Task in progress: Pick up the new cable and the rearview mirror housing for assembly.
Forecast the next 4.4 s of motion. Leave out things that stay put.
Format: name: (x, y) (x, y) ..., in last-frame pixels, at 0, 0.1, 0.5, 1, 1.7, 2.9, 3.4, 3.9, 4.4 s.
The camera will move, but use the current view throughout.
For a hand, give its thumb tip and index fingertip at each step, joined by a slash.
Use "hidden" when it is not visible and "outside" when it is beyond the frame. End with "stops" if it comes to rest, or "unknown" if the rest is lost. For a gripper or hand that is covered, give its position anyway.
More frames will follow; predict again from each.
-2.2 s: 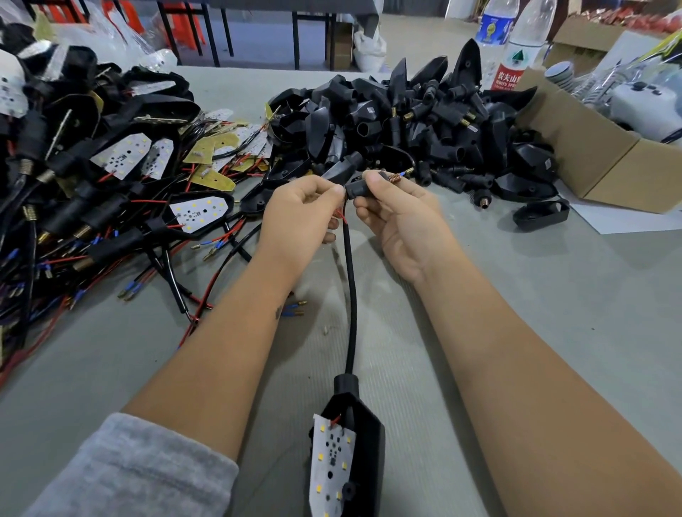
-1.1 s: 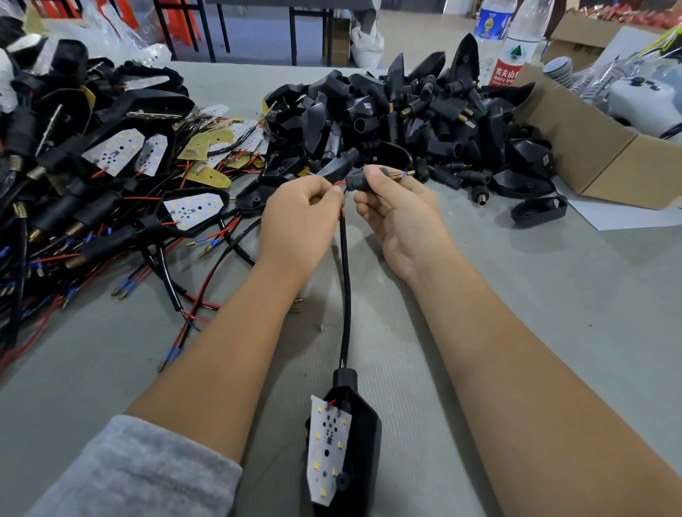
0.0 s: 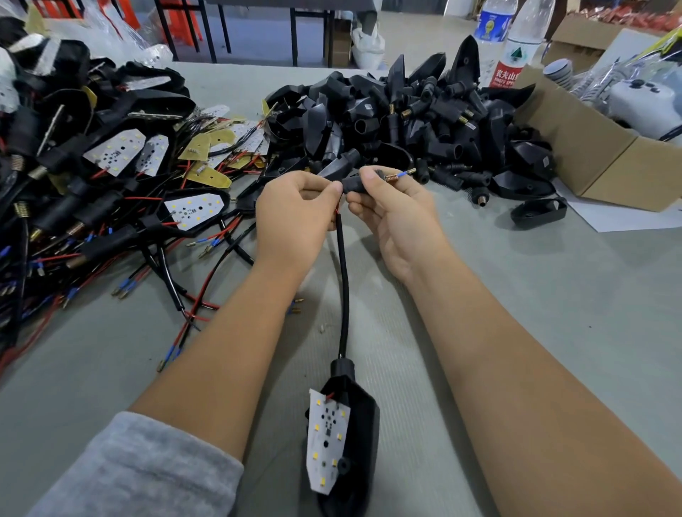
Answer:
black mirror housing with LED board and cable: (343, 439) (341, 437) (337, 446) (334, 435) (308, 410) (287, 400) stops
black rubber stalk with brass thread: (355, 183) (357, 182) (361, 187) (365, 184) (377, 186) (361, 186) (369, 193) (360, 191) (349, 197)
left hand: (335, 182)/(339, 189) (337, 182)/(341, 195) (342, 193)/(353, 199) (344, 192)/(357, 201) (337, 190)/(342, 196) (321, 204)/(345, 183) (330, 209)/(356, 192) (345, 186)/(356, 202) (327, 177)/(351, 189)
right hand: (362, 176)/(363, 175) (364, 175)/(364, 174) (364, 173)/(363, 175) (372, 163)/(365, 182) (402, 166)/(389, 164) (395, 165)/(375, 166) (400, 168)/(381, 183) (370, 156)/(351, 186) (348, 177)/(346, 190)

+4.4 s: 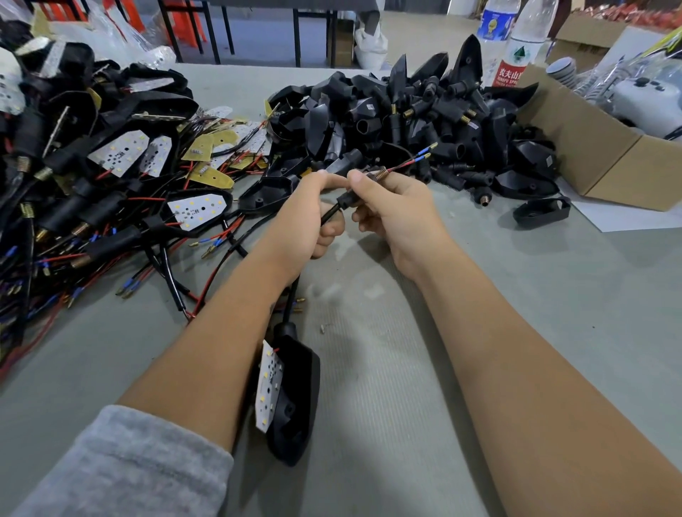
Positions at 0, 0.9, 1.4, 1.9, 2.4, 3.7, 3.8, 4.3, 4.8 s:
black mirror housing with LED board and cable: (289, 394) (284, 395) (289, 382) (296, 280) (305, 268) (339, 190) (339, 189) (335, 185) (306, 181)
black rubber stalk with brass thread: (351, 197) (357, 199) (356, 211) (345, 224) (317, 219) (410, 179) (411, 180) (406, 177) (374, 181)
left hand: (329, 177)/(353, 189) (353, 174)/(373, 209) (356, 187)/(379, 216) (346, 201)/(365, 234) (293, 147)/(345, 168) (330, 182)/(332, 187) (330, 184)/(331, 185) (318, 168)/(317, 186) (290, 170)/(255, 159)
right hand: (350, 177)/(348, 190) (374, 168)/(364, 176) (396, 159)/(388, 168) (479, 153)/(462, 154) (323, 198)/(335, 214) (371, 186)/(386, 164) (372, 186)/(388, 165) (368, 186)/(383, 162) (422, 162)/(385, 163)

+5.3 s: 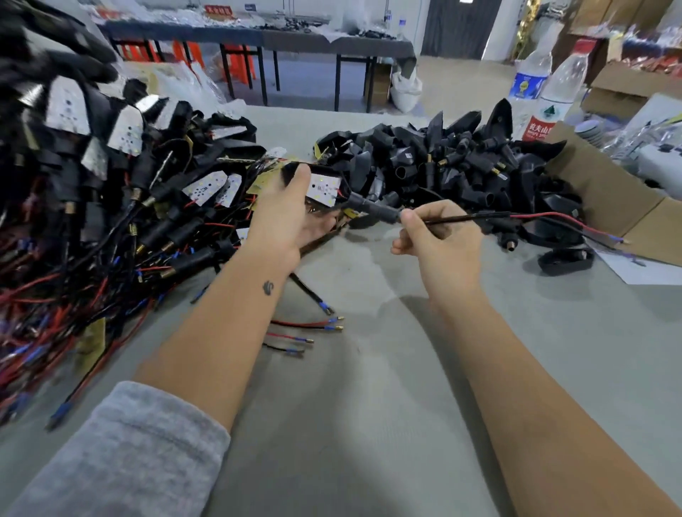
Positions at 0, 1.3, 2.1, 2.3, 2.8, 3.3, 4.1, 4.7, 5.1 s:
black mirror housing with LED board and cable: (318, 187) (116, 133) stops
black rubber stalk with brass thread: (374, 209) (106, 202) stops
cable with yellow-backed LED board: hidden (311, 246) (311, 246) (311, 246) (308, 255) (370, 257) (471, 222) (499, 214) (497, 225)
hollow black housing shell: hidden hidden (283, 182) (287, 198) hidden hidden (343, 205) stops
left hand: (305, 166)/(311, 173) (321, 206)/(332, 202) (281, 197)/(282, 193) (281, 207)/(278, 188) (316, 222)/(329, 219) (322, 208)/(337, 213) (387, 236)/(387, 230) (396, 227)/(405, 235) (400, 228)/(399, 230)
right hand: (405, 214)/(409, 221) (311, 279)/(303, 264) (364, 260)/(367, 263) (363, 278)/(370, 281) (332, 249)/(315, 251) (388, 266)/(393, 271) (452, 222)/(451, 216) (488, 205)/(473, 203) (431, 214)/(418, 224)

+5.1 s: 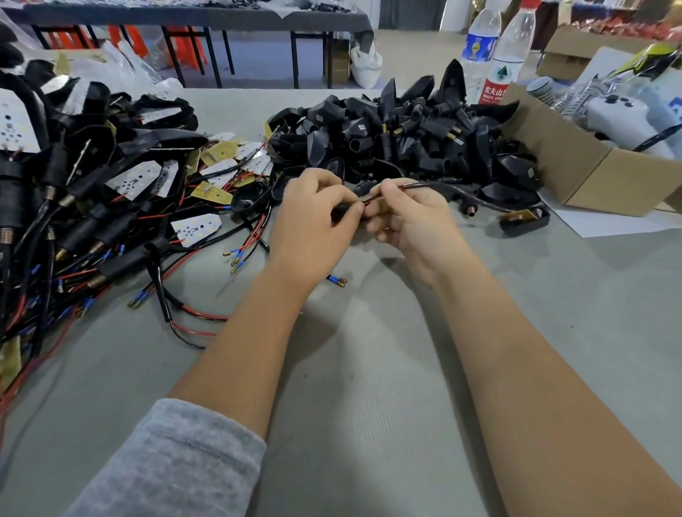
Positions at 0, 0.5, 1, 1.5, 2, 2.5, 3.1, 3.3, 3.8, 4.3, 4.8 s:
cable with yellow-backed LED board: (448, 188) (469, 195) (467, 194) (467, 197) (460, 202) (450, 196) (409, 187) (393, 188) (327, 191) (344, 192) (317, 188)
black mirror housing shell: (347, 212) (347, 212) (347, 212) (365, 228) (368, 220) (371, 212) (398, 198) (385, 202) (388, 205) (394, 199) (380, 202)
pointed black housing shell: (524, 222) (543, 230) (553, 240) (548, 239) (543, 238) (542, 237) (536, 236) stops
left hand: (354, 203)/(354, 206) (341, 207)/(346, 215) (327, 203)/(342, 200) (363, 232)/(346, 198) (354, 221)/(354, 204) (322, 214)/(323, 192) (265, 196)/(280, 175) (333, 200)/(340, 170) (286, 184)/(279, 194) (317, 204)/(335, 172) (296, 170)/(326, 183)
right hand: (384, 185)/(372, 197) (378, 194)/(367, 207) (391, 202)/(386, 203) (377, 205)/(374, 203) (363, 202)/(358, 212) (349, 224)/(377, 180) (383, 200)/(398, 181) (371, 212)/(382, 179) (375, 204)/(384, 191) (373, 217)/(387, 177) (363, 222)/(383, 185)

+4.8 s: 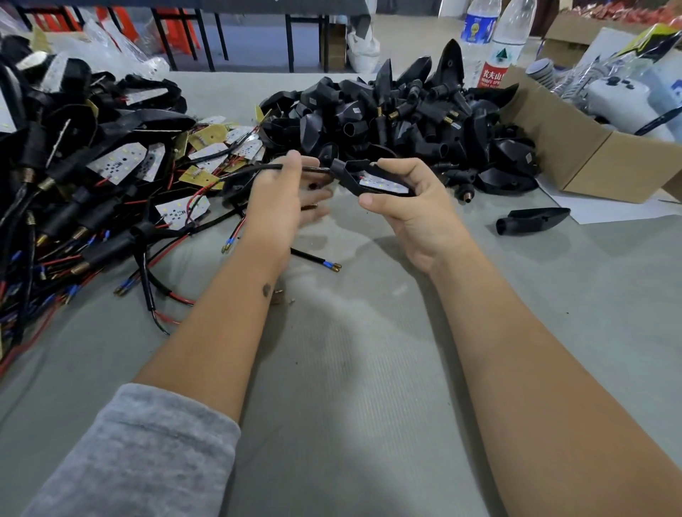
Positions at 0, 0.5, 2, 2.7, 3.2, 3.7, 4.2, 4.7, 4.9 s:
cable with yellow-backed LED board: (309, 169) (263, 179) (332, 222) (340, 287) (337, 290) stops
black mirror housing shell: (373, 179) (337, 227) (383, 346) (423, 372) (412, 378) stops
black rubber stalk with brass thread: (465, 192) (465, 192) (465, 192) (403, 204) (362, 211) (376, 181) (380, 184) (368, 185) (358, 183)
left hand: (289, 153)/(320, 167) (220, 161)/(250, 165) (262, 165)/(284, 161) (302, 169)/(322, 183) (332, 185)/(343, 194) (346, 185)/(353, 184) (351, 195)/(358, 200) (346, 196)/(349, 201) (339, 183)/(342, 187)
right hand: (358, 207)/(378, 169) (357, 204)/(350, 191) (344, 232)/(354, 249) (449, 202)/(443, 197) (368, 219)/(356, 194) (369, 190)/(375, 170) (390, 166)/(374, 180) (376, 167)/(369, 176) (363, 171)/(354, 178)

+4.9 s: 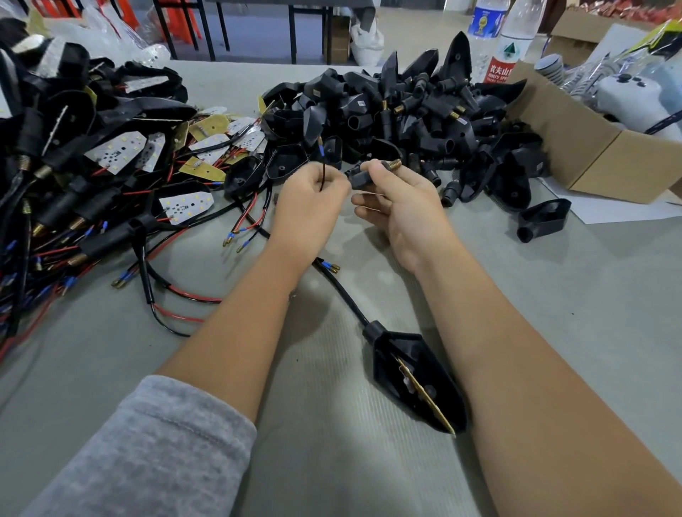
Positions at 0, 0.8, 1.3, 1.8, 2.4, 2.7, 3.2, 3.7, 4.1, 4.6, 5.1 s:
cable with yellow-backed LED board: (339, 289) (343, 292) (351, 281) (348, 280) (356, 257) (360, 247) (365, 247) (364, 247) (365, 249) stops
black mirror housing shell: (418, 378) (421, 390) (417, 394) (421, 390) (418, 392) (406, 376) (407, 370) (408, 369) (405, 368) stops
black rubber stalk with brass thread: (363, 177) (345, 185) (356, 189) (349, 186) (362, 197) (367, 185) (372, 179) (366, 177) (361, 183) (366, 179) (368, 180)
left hand: (343, 177)/(347, 181) (332, 160)/(347, 183) (343, 165)/(359, 203) (334, 165)/(347, 192) (268, 156)/(280, 134) (269, 156)/(279, 151) (339, 182)/(347, 189) (336, 179)/(346, 189) (329, 184)/(332, 171) (337, 181)/(346, 185) (339, 184)/(350, 192)
right hand: (368, 165)/(358, 172) (354, 180)/(341, 181) (404, 162)/(389, 164) (353, 180)/(349, 165) (383, 181)/(376, 176) (393, 181)/(388, 176) (398, 176)/(395, 172) (367, 183)/(375, 164) (357, 193)/(369, 170) (361, 184)/(376, 166) (361, 187)/(378, 168)

